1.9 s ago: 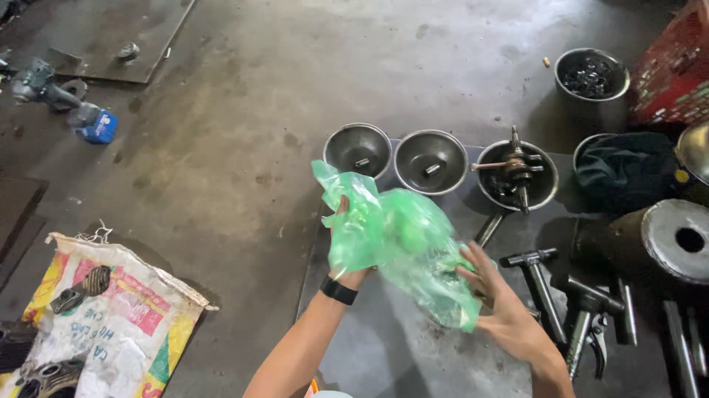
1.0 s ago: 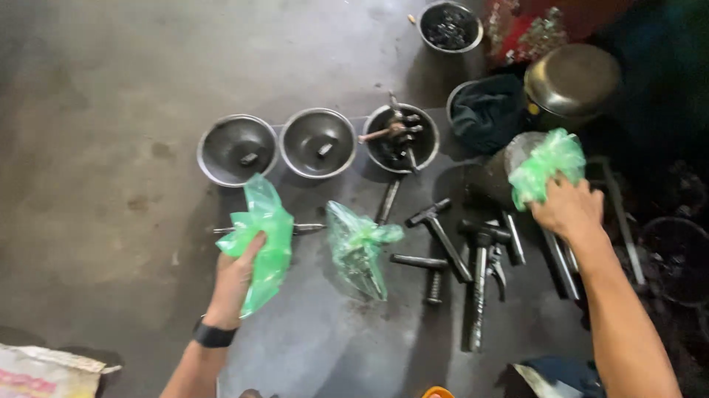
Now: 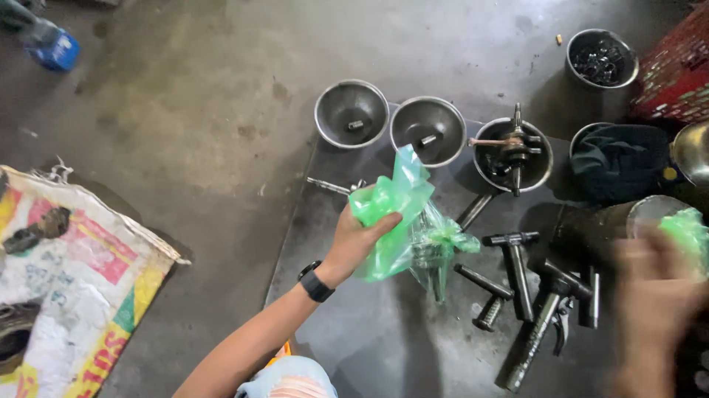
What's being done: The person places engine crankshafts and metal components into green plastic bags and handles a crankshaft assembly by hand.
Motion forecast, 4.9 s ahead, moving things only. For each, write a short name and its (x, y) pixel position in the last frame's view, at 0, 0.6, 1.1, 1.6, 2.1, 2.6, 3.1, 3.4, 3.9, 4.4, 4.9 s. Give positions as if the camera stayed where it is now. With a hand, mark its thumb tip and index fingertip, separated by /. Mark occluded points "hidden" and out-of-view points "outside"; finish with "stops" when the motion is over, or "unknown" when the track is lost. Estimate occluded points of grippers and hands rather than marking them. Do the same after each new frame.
green plastic bag: (391, 216) (429, 225) (431, 257) (415, 229) (401, 213) (382, 211) (418, 202) (428, 238) (433, 214) (415, 209) (290, 220)
left hand: (399, 219)/(391, 199) (362, 202)/(369, 202) (413, 234)/(421, 218) (414, 215)/(409, 202) (401, 178)/(400, 187) (387, 165)/(386, 138) (345, 184)/(344, 184) (393, 239)/(370, 160) (373, 196)/(379, 201) (366, 194)/(373, 182) (246, 173)/(265, 197)
right hand: (630, 235)/(636, 239) (508, 211)/(497, 211) (456, 239)/(450, 205) (472, 238)/(469, 202) (535, 186)/(495, 154) (420, 218)/(415, 209) (493, 206)/(504, 222) (457, 199)/(469, 197) (487, 203)/(488, 174) (458, 197)/(456, 181) (366, 256)/(364, 251)

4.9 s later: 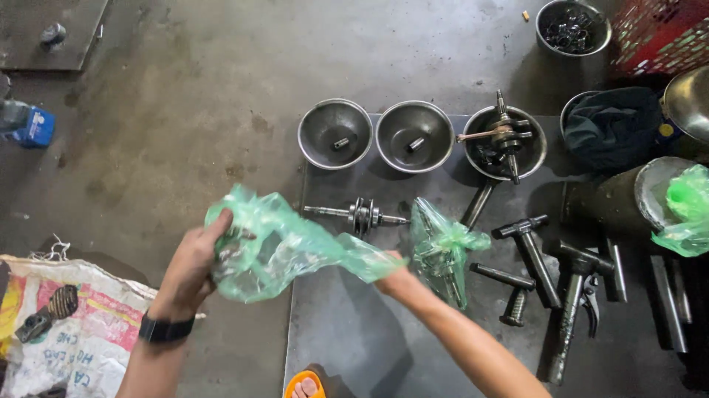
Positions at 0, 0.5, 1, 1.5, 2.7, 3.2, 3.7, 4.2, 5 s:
green plastic bag: (282, 249) (279, 302) (395, 262) (368, 261) (372, 257) (374, 258) (387, 270) (392, 293) (398, 279)
steel crankshaft with connecting rod: (362, 216) (344, 218) (319, 257) (326, 279) (379, 284) (391, 283) (387, 290) (388, 286) (394, 292)
left hand: (228, 214)/(252, 233) (218, 294)/(242, 290) (357, 238)/(369, 246) (303, 239)/(316, 233) (374, 285)/(364, 263) (386, 283)/(387, 268) (389, 284)/(389, 273) (395, 276)/(394, 267) (399, 230)/(389, 227)
right hand: (366, 267)/(363, 262) (366, 215)/(367, 207) (358, 166)/(374, 162) (365, 235)/(371, 231) (382, 268)/(386, 269) (403, 262)/(416, 248) (455, 255)/(443, 248) (421, 362)/(414, 360) (413, 250)/(424, 258)

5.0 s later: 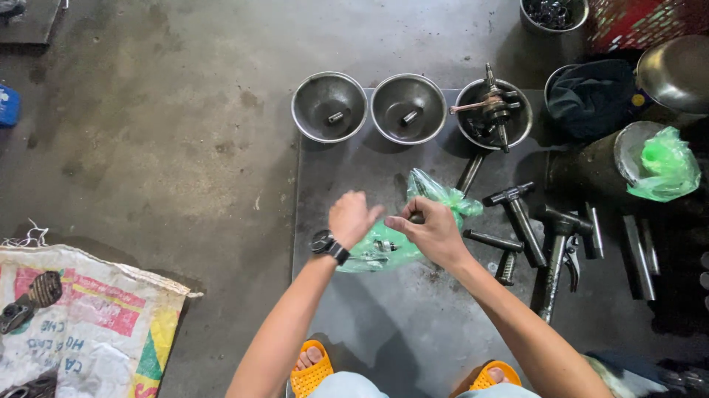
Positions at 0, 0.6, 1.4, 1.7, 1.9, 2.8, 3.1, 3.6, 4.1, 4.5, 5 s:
green plastic bag: (377, 249) (364, 244) (373, 244) (367, 241) (360, 246) (365, 266) (366, 264) (364, 274) (370, 263) (358, 250) (356, 252)
steel crankshaft with connecting rod: (370, 248) (370, 248) (370, 248) (370, 248) (370, 248) (370, 248) (370, 248) (391, 267) (386, 253) stops
left hand: (376, 202)/(366, 199) (346, 210)/(340, 217) (384, 218)/(379, 197) (361, 177)/(382, 197) (365, 192)/(379, 200) (330, 316)/(321, 320) (342, 327)/(336, 323) (339, 328)/(337, 317) (345, 243)/(344, 243) (374, 260)/(372, 242) (378, 279)/(374, 271)
right hand: (389, 219)/(401, 226) (394, 207)/(393, 209) (363, 185)/(362, 178) (385, 188)/(387, 180) (383, 206)/(390, 207) (424, 199)/(429, 204) (412, 192)/(407, 195) (366, 267)/(364, 251) (376, 321)/(373, 301) (385, 250)/(382, 244) (357, 225)/(356, 224)

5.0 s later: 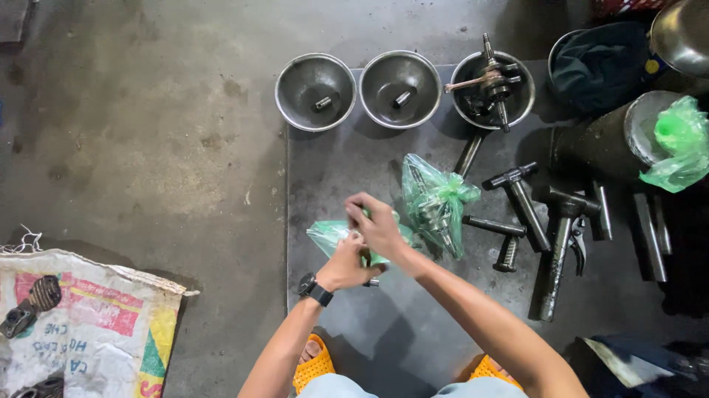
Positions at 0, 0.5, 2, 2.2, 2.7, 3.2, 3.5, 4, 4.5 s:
green plastic bag: (352, 240) (348, 238) (343, 229) (356, 232) (360, 230) (353, 231) (356, 233) (392, 210) (442, 339)
green plastic bag: (679, 144) (679, 144) (679, 144) (679, 144) (679, 144) (679, 144) (679, 144) (679, 144) outside
steel crankshaft with connecting rod: (366, 248) (361, 241) (358, 235) (364, 235) (369, 232) (354, 232) (364, 238) (399, 216) (464, 369)
left hand: (376, 266)/(373, 258) (361, 234)/(366, 250) (359, 250)/(359, 232) (360, 254)/(362, 244) (365, 252)/(360, 254) (350, 254)/(349, 257) (337, 250)/(344, 247) (354, 249)/(358, 247) (399, 236)/(399, 206)
right hand: (351, 212)/(350, 211) (383, 265)/(387, 261) (370, 249)/(367, 229) (374, 249)/(370, 240) (388, 250)/(384, 241) (354, 289)/(361, 251) (368, 229)/(376, 220) (396, 185)/(405, 184) (675, 125)/outside

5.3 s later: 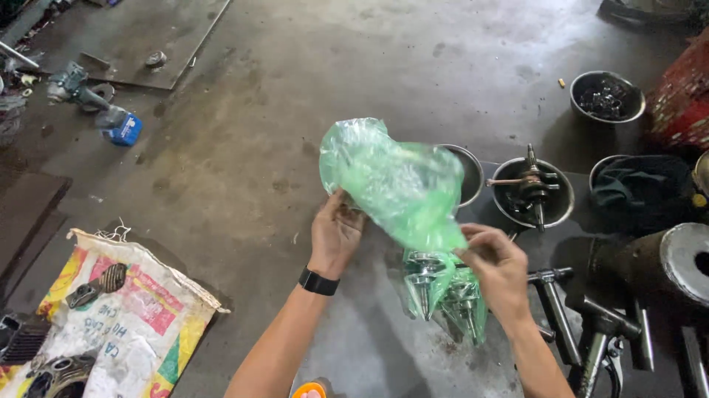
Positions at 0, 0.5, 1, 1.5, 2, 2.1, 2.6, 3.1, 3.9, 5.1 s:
green plastic bag: (393, 186) (404, 204) (459, 263) (404, 272) (452, 214) (465, 217) (455, 243) (426, 210) (367, 243) (370, 258)
left hand: (341, 197)/(349, 191) (364, 204)/(358, 195) (375, 215)/(367, 175) (398, 193)/(395, 177) (381, 166)/(389, 143) (369, 155)/(375, 141) (408, 221)/(418, 162) (374, 205)/(368, 178) (362, 257)/(362, 276) (386, 326)/(390, 320)
right hand: (468, 248)/(478, 243) (447, 237)/(444, 223) (498, 224)/(491, 204) (522, 194)/(521, 187) (494, 207)/(498, 191) (508, 200)/(511, 186) (489, 200)/(483, 200) (512, 221)/(530, 196) (511, 190)/(513, 179) (460, 256)/(467, 238)

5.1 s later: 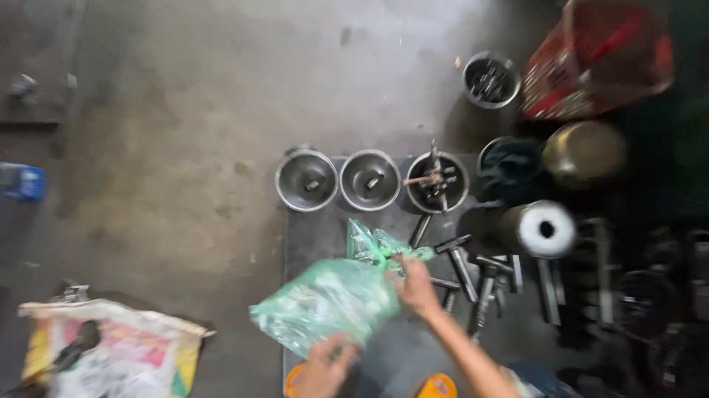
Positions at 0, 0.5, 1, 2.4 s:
green plastic bag: (325, 304) (367, 374) outside outside

